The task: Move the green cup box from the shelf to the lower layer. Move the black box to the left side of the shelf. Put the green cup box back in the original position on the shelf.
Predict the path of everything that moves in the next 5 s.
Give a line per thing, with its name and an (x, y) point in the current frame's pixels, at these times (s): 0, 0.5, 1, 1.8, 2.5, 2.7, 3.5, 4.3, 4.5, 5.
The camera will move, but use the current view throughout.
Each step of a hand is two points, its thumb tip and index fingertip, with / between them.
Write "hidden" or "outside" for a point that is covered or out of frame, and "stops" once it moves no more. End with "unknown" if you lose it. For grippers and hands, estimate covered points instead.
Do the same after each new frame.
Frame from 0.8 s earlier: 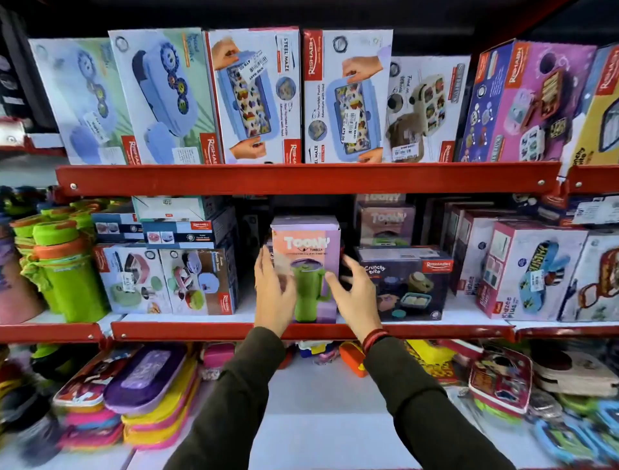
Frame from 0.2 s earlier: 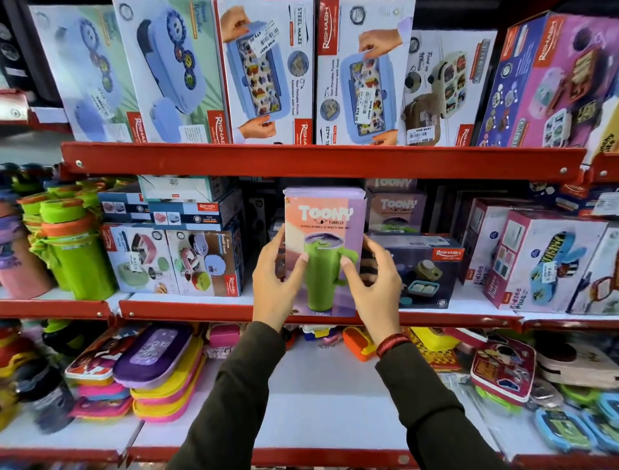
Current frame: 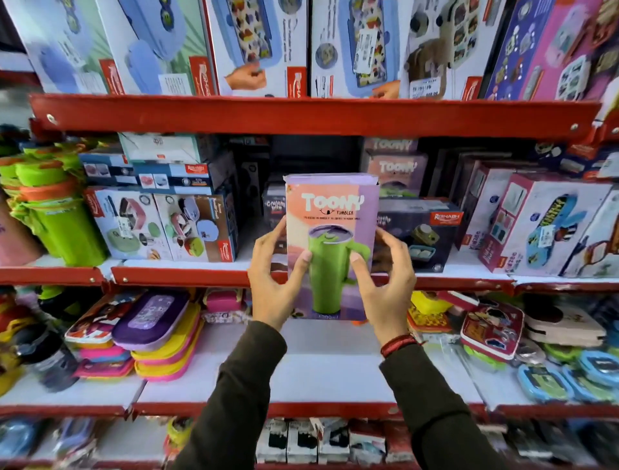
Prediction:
purple Toony box with green cup picture: (330, 249) (340, 339) (337, 351) (340, 357) (340, 357) (340, 357) (340, 357) (350, 349) (362, 326) (384, 286)
black Crunchy Bite box: (417, 236) (417, 236) (417, 236) (409, 235) (366, 242) (334, 232) (301, 238) stops
left hand: (306, 253)/(285, 223) (325, 357)/(308, 328) (321, 374)/(305, 351) (374, 251)/(357, 226) (316, 241)/(305, 222) (285, 240)/(273, 219) (261, 282)/(253, 263) (319, 341)/(317, 322) (327, 304)/(323, 285) (346, 260)/(338, 242)
right hand: (357, 254)/(373, 231) (359, 359)/(372, 339) (359, 372)/(364, 352) (442, 253)/(455, 239) (407, 250)/(422, 234) (373, 246)/(390, 227) (382, 282)/(383, 271) (374, 349)/(384, 325) (386, 313)/(400, 293) (420, 271)/(426, 253)

